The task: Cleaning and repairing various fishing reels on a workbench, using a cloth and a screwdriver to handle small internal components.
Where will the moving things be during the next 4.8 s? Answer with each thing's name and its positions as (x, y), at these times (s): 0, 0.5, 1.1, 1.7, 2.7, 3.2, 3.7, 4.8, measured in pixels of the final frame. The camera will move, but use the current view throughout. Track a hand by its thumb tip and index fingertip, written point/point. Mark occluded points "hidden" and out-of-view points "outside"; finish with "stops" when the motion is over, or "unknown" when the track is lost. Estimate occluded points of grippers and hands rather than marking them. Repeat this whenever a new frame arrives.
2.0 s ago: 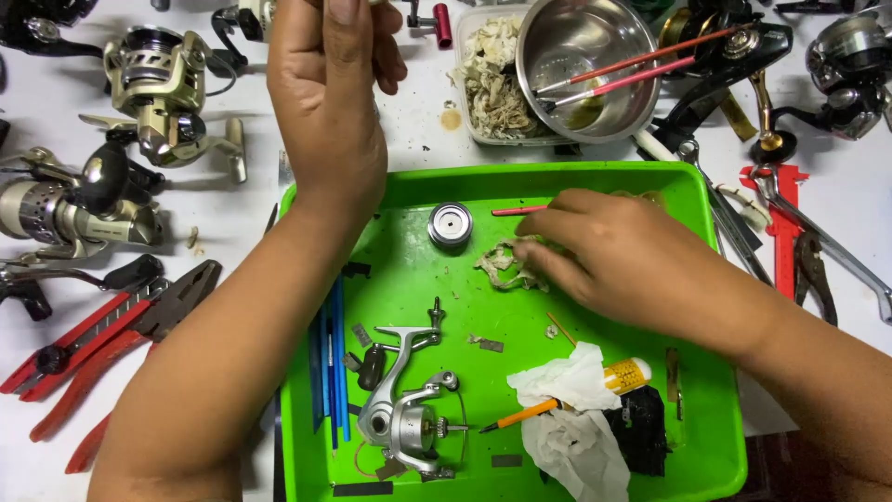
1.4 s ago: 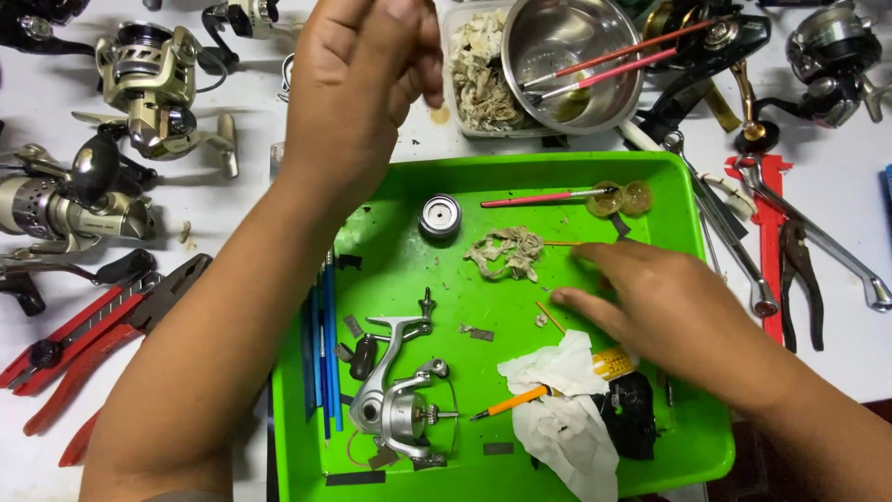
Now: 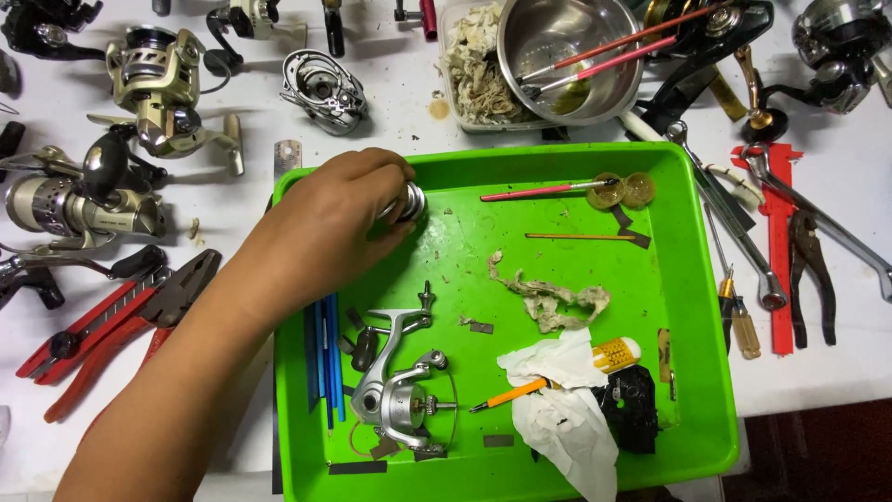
large crumpled wad of dirty cloth: (474, 59) (474, 59) (449, 59) (424, 59) outside outside outside (399, 49)
round silver and black reel spool: (406, 204) (405, 189) (386, 215) stops
round metal reel part with brass center: hidden hidden hidden (322, 26) (469, 78) outside hidden (300, 50)
left hand: (403, 221)/(387, 210) (430, 210)/(403, 207) (463, 94)/(470, 82) (360, 53)/(333, 54) (466, 103)/(463, 100) (457, 12)/outside outside (389, 43)/(321, 56)

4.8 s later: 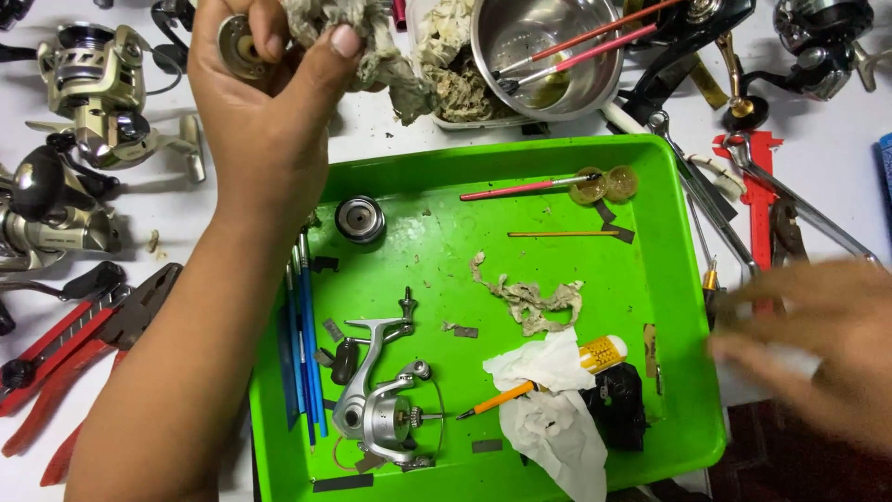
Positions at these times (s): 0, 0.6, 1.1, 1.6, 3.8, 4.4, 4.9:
small ragged strip of dirty cloth: (530, 301) (501, 292) (593, 274) (769, 239) (557, 243) (553, 241) (550, 285)
large crumpled wad of dirty cloth: (360, 42) (351, 45) (339, 24) (339, 30) (336, 21) (337, 28) (340, 29)
left hand: (346, 36)/(271, 51) (333, 31)/(262, 59) (327, 23)/(254, 51) (331, 29)/(258, 57) stops
right hand: (722, 353)/(724, 346) (516, 303)/(541, 301) unknown

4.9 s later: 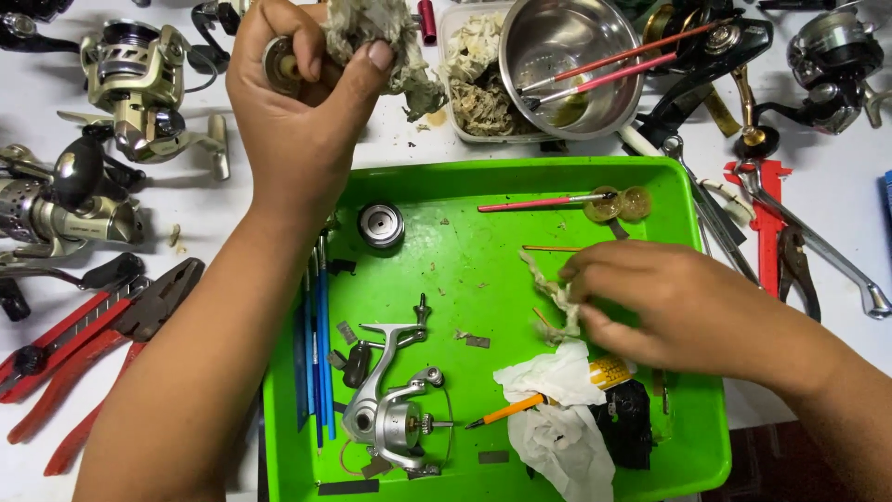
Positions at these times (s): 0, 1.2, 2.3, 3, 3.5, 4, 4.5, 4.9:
small ragged strip of dirty cloth: (559, 300) (520, 233) (511, 259) (461, 272) (424, 281) (438, 279) (452, 326) (455, 315)
large crumpled wad of dirty cloth: (381, 45) (384, 48) (419, 63) (412, 74) (414, 87) stops
round metal reel part with brass center: (284, 64) (289, 67) (337, 92) (330, 108) (329, 119) stops
left hand: (377, 43)/(309, 73) (381, 51)/(323, 70) (415, 77)/(349, 104) (413, 103)/(347, 118) (412, 112)/(349, 128) stops
right hand: (584, 309)/(573, 295) (519, 247)/(518, 212) (526, 294)/(497, 264) (437, 250)/(430, 238) (439, 294)/(425, 280) (449, 299)/(437, 277) (469, 336)/(448, 315) (478, 323)/(456, 299)

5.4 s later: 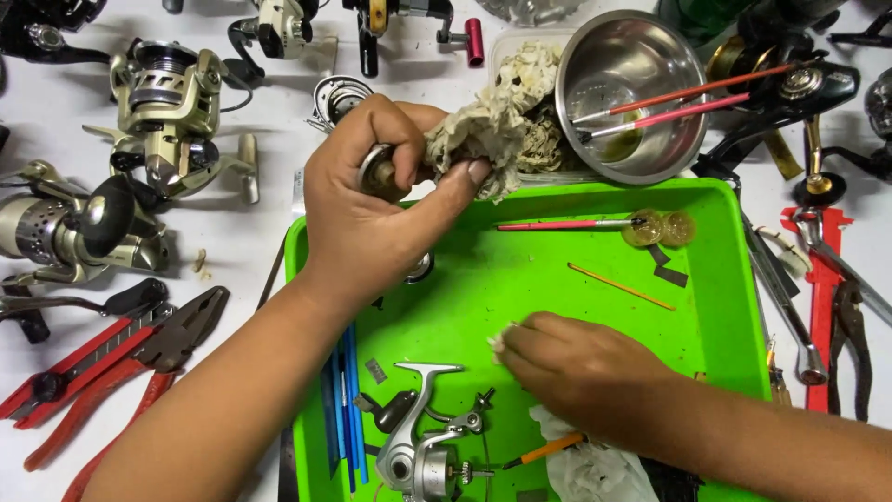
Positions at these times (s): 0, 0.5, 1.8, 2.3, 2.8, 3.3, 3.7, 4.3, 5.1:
small ragged strip of dirty cloth: (499, 340) (540, 330) (592, 297) (561, 277) (585, 361) (563, 353) (546, 362) (519, 328) (495, 378)
long thin orange stick: (620, 286) (620, 286) (619, 259) (623, 252) stops
short thin orange stick: hidden hidden (582, 355) (582, 355) (582, 355) (564, 360) (560, 374) (555, 392) (555, 392)
right hand: (532, 366)/(497, 342) (550, 357)/(543, 326) (627, 314)/(596, 301) (596, 302)/(567, 287) (616, 376)/(582, 359) (595, 370)/(568, 352) (581, 371)/(556, 356) (535, 338)/(536, 348) (502, 374)/(508, 386)

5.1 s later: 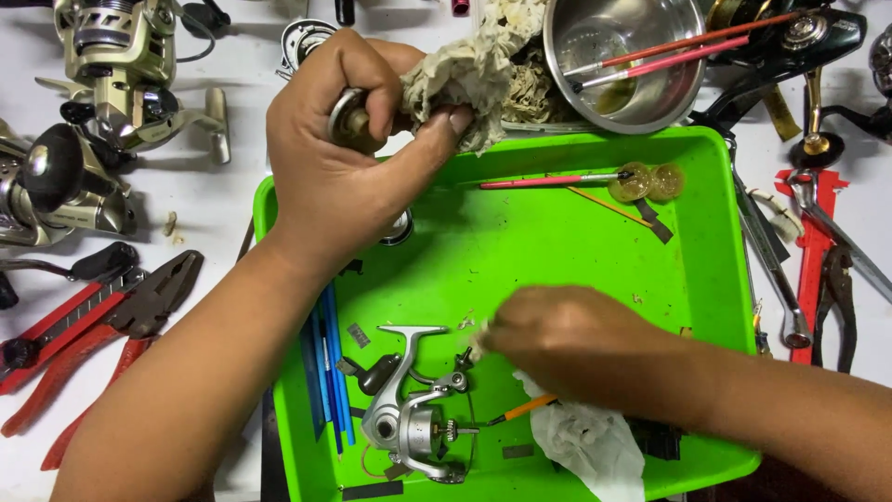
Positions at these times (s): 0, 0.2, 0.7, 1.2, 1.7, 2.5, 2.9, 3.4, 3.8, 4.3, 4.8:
small ragged strip of dirty cloth: (478, 340) (520, 289) (520, 279) (516, 249) (505, 294) (584, 293) (497, 282) (522, 275) (503, 236) (522, 271) (518, 314)
left hand: (450, 111)/(377, 134) (450, 115)/(373, 137) (454, 126)/(377, 142) (458, 129)/(379, 143) (453, 129)/(383, 145) (449, 119)/(378, 144) (449, 119)/(378, 143) (449, 127)/(376, 144) (447, 125)/(367, 142) (443, 111)/(364, 135) (436, 109)/(362, 134)
right hand: (484, 336)/(491, 349) (527, 317)/(534, 314) (528, 314)/(530, 304) (540, 274)/(505, 255) (546, 313)/(504, 298) (598, 308)/(571, 273) (546, 299)/(492, 287) (546, 279)/(513, 266) (550, 244)/(502, 231) (546, 297)/(516, 277) (533, 313)/(506, 305)

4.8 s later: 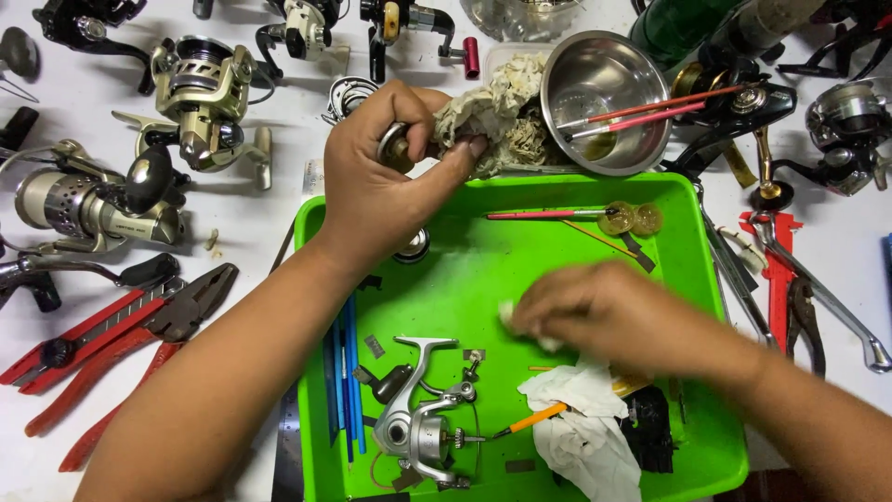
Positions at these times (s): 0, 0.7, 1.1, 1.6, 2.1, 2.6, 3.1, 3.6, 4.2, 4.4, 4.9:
small ragged strip of dirty cloth: (524, 325) (532, 109) hidden hidden hidden hidden hidden hidden hidden hidden hidden
large crumpled wad of dirty cloth: (478, 123) (472, 118) (463, 114) (441, 92) (470, 116) (507, 99) (502, 105) (520, 104) stops
round metal reel part with brass center: (396, 145) (389, 143) (386, 140) (361, 134) (404, 135) (386, 121) (413, 123) (438, 124) hidden hidden hidden
left hand: (467, 142)/(409, 157) (465, 140)/(406, 156) (460, 139)/(402, 155) (440, 118)/(386, 147) (458, 138)/(421, 148) (435, 101)/(407, 124) (377, 88)/(405, 118) (427, 100)/(455, 113) (463, 118)/(481, 129) (463, 117)/(479, 131) (522, 159)/(535, 179)
right hand: (537, 324)/(513, 317) (552, 125)/(524, 94) (524, 128)/(537, 131) (491, 167)/(474, 112) (500, 119)/(464, 79) (534, 122)/(538, 114) (519, 119)/(539, 116) (592, 173)/(577, 167) (716, 349)/(707, 341) (720, 352)/(712, 339) (644, 378)/(630, 357)

